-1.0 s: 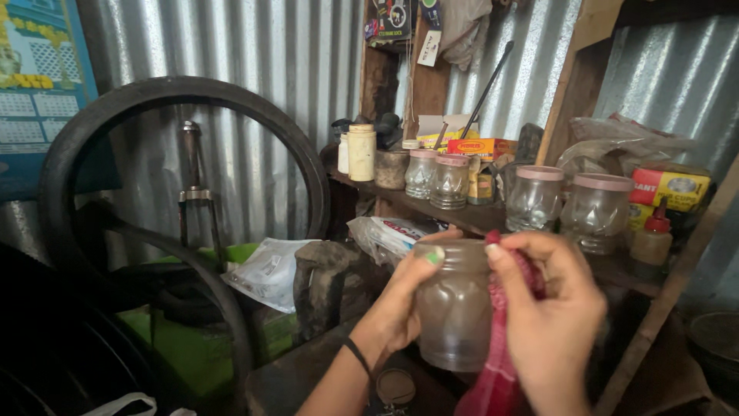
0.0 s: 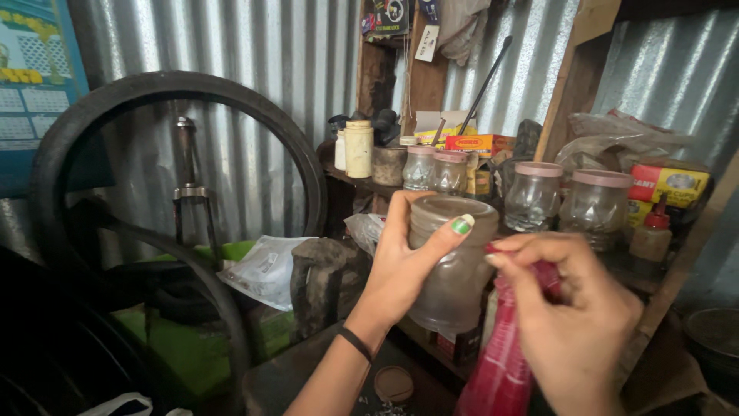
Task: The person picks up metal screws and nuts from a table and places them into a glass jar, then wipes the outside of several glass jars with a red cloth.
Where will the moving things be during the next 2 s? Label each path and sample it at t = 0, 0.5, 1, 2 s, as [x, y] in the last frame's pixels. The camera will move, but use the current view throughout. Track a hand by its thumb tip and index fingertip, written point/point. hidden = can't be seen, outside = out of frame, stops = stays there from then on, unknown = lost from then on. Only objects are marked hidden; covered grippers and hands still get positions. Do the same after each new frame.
red checked cloth: [506, 341] [497, 339] [495, 338] [467, 363]
right hand: [508, 252]/[521, 249] [518, 239]/[540, 241] [508, 242]/[530, 243] [481, 261]/[481, 269]

